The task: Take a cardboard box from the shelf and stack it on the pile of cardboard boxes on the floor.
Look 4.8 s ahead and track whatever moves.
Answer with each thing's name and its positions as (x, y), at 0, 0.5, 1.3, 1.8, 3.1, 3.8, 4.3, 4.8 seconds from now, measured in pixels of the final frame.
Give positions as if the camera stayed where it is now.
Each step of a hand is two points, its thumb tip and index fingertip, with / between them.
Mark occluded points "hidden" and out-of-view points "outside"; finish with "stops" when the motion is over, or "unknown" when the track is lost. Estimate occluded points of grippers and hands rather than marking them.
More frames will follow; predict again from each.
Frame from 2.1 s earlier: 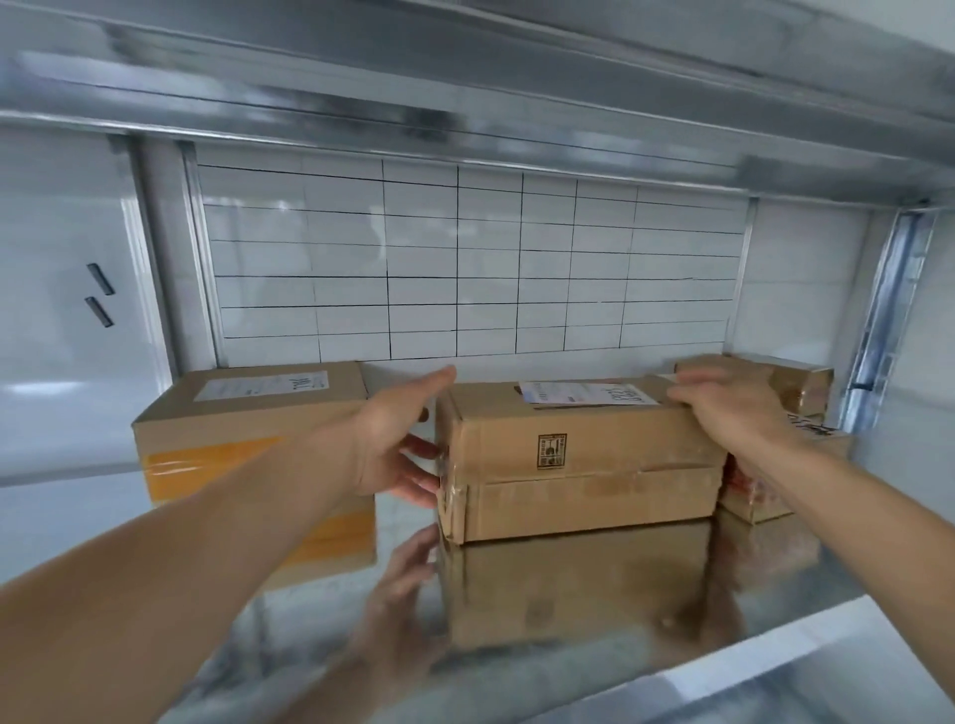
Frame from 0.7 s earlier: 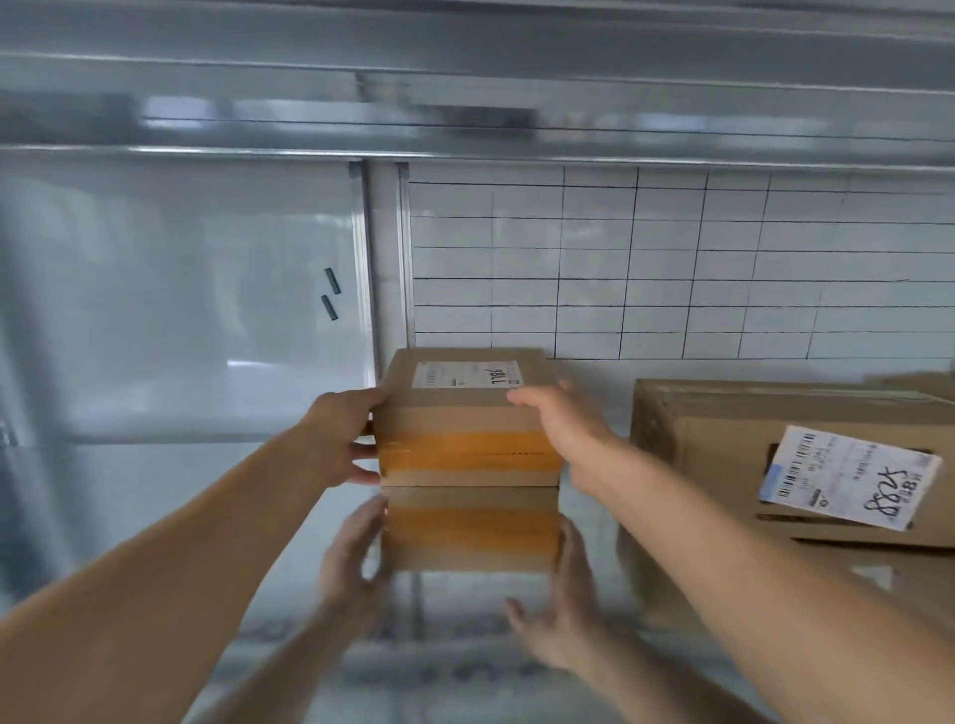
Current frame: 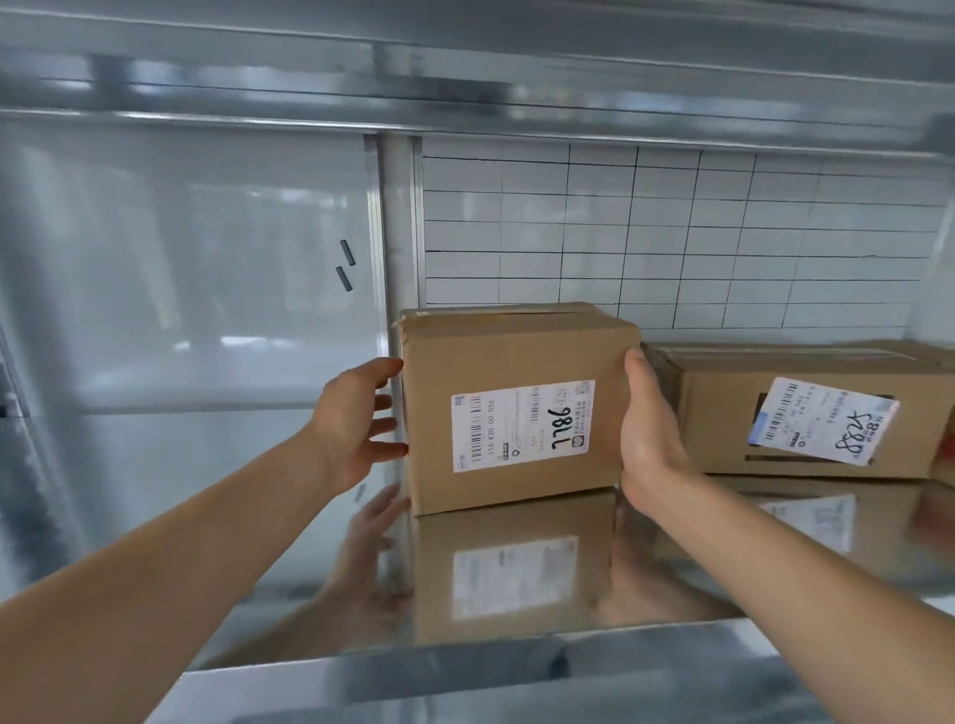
square cardboard box with orange tape, labelled 7786: (515, 411) (537, 448) outside hidden outside outside outside outside
left hand: (401, 369)/(408, 380) (401, 358)/(434, 413) (33, 623)/(118, 617) unknown
right hand: (626, 343)/(609, 361) (653, 344)/(628, 370) (528, 548)/(512, 565) outside outside outside outside outside

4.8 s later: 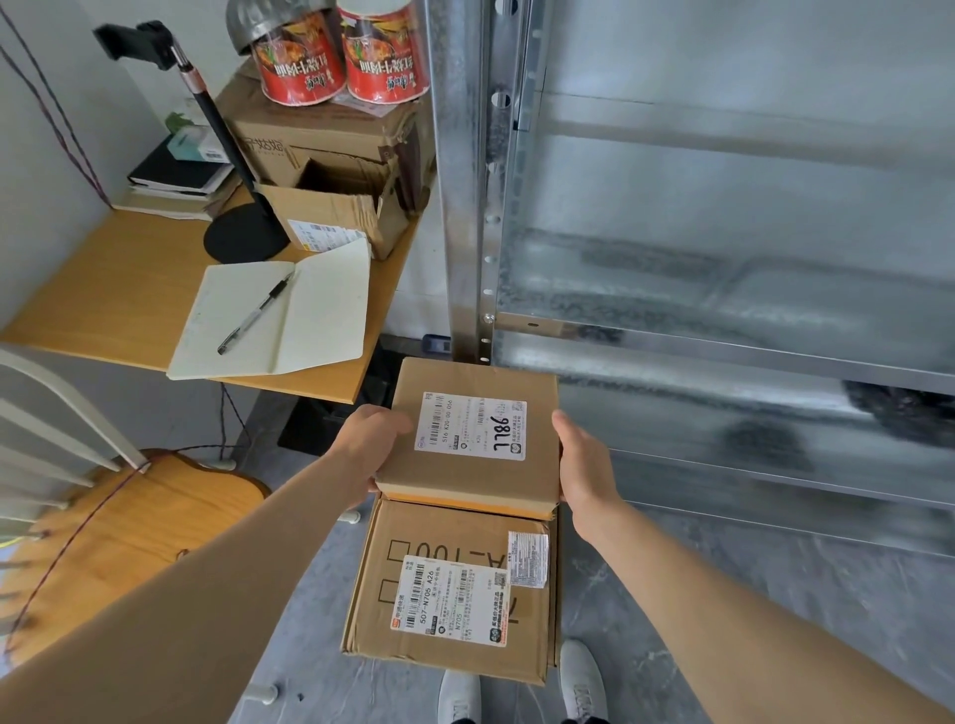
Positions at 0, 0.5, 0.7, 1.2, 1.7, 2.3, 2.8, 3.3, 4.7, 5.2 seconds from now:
left hand: (410, 425)/(405, 413) (413, 428)/(406, 412) (412, 407)/(394, 387) (595, 341)/(590, 335) outside unknown
right hand: (562, 406)/(540, 417) (571, 402)/(547, 422) (580, 401)/(567, 407) (728, 342)/(697, 360) outside unknown

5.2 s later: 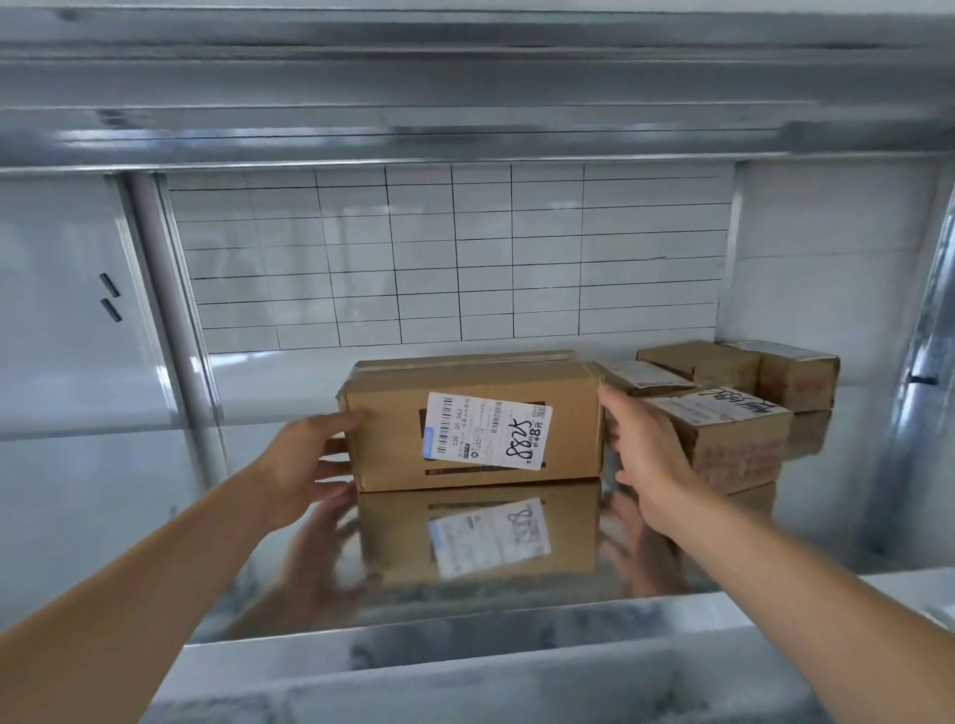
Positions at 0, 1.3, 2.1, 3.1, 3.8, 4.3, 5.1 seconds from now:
long cardboard box labelled 8825: (475, 424) outside hidden hidden hidden hidden hidden
left hand: (367, 418)/(374, 427) outside unknown
right hand: (601, 381)/(588, 391) outside outside outside outside outside outside

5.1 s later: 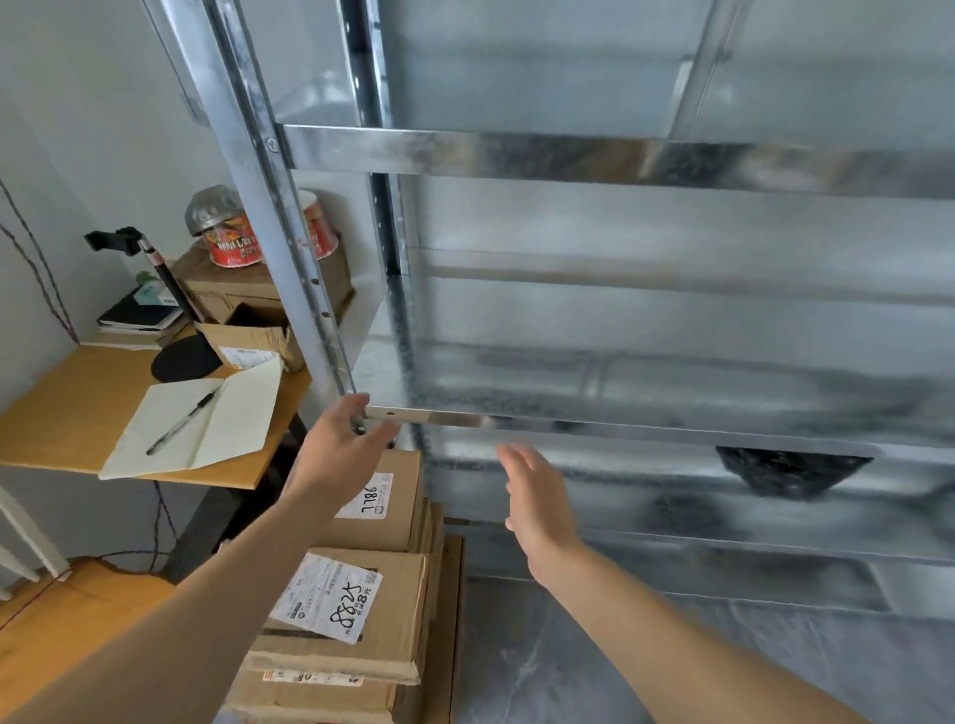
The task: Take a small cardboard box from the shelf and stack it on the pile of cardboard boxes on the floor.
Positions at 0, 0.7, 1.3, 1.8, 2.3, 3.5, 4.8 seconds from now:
left hand: (397, 413)/(373, 391) outside outside outside outside outside outside
right hand: (503, 442)/(515, 433) outside outside outside outside outside outside

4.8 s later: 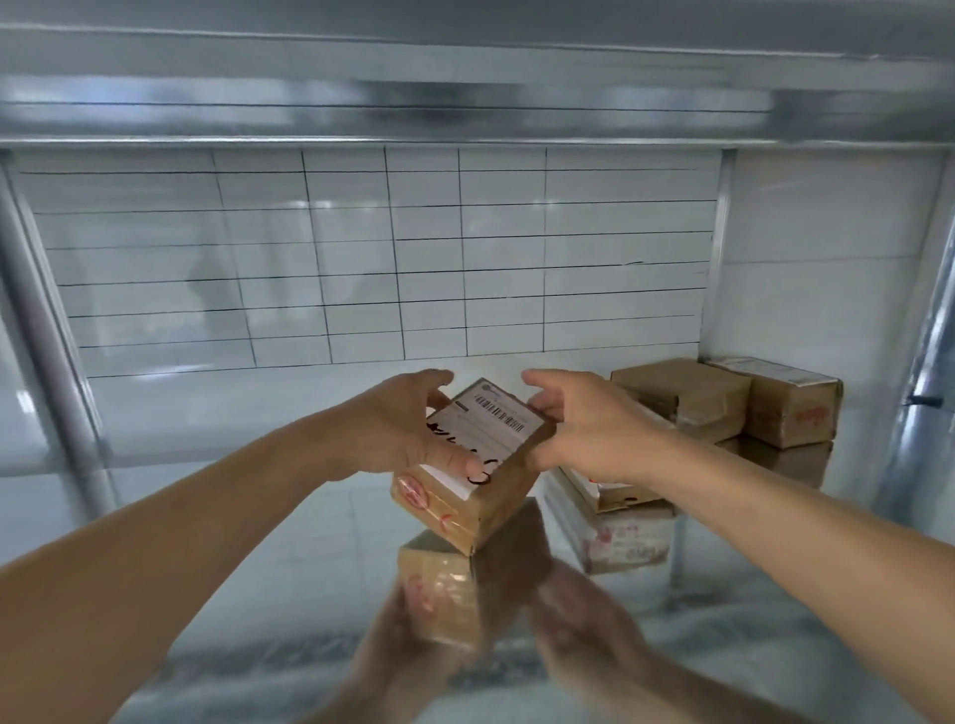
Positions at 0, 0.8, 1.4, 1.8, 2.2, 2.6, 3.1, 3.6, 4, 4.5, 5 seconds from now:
small cardboard box with red round stamp: (475, 466) (433, 494) (475, 478) (475, 478) (475, 478) (475, 478) (475, 478) (475, 478) (475, 478) (475, 478) hidden
small taped cardboard box with wraparound label: (680, 399) (668, 397) (739, 418) (810, 431) (821, 397) (808, 416) (889, 508) (861, 464) (440, 650) hidden hidden
left hand: (486, 471)/(457, 376) (430, 458)/(432, 433) (658, 313)/(620, 293) (824, 384)/(764, 425) (784, 442)/(768, 416) (767, 401)/(781, 369) (815, 457)/(775, 432) (743, 405)/(752, 404) (246, 554)/(321, 480) unknown
right hand: (528, 464)/(522, 366) (677, 406)/(682, 367) (795, 353)/(828, 397) (842, 386)/(830, 394) (846, 417)/(842, 339) (864, 330)/(819, 375) (903, 449)/(917, 465) (888, 392)/(882, 411) (584, 447)/(576, 436) outside unknown

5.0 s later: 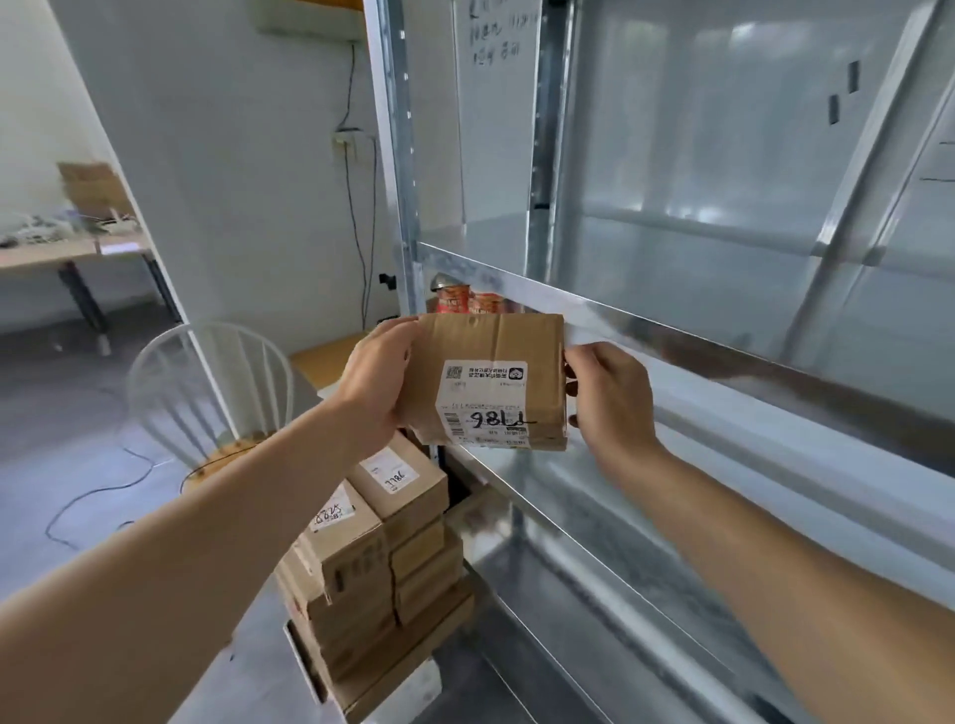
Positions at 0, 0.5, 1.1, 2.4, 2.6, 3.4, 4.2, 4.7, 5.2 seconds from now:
small taped cardboard box with wraparound label: (483, 379) (376, 373) (366, 407) (362, 432) (364, 429) (333, 416) hidden hidden hidden
left hand: (422, 329)/(435, 323) (360, 358)/(366, 359) (354, 404)/(355, 408) (342, 425)/(348, 431) (341, 425)/(348, 432) (410, 353)/(411, 368) outside unknown
right hand: (567, 347)/(556, 373) (414, 373)/(412, 374) (390, 402)/(391, 398) (371, 458)/(370, 446) (374, 460)/(370, 448) (411, 363)/(421, 385) outside unknown

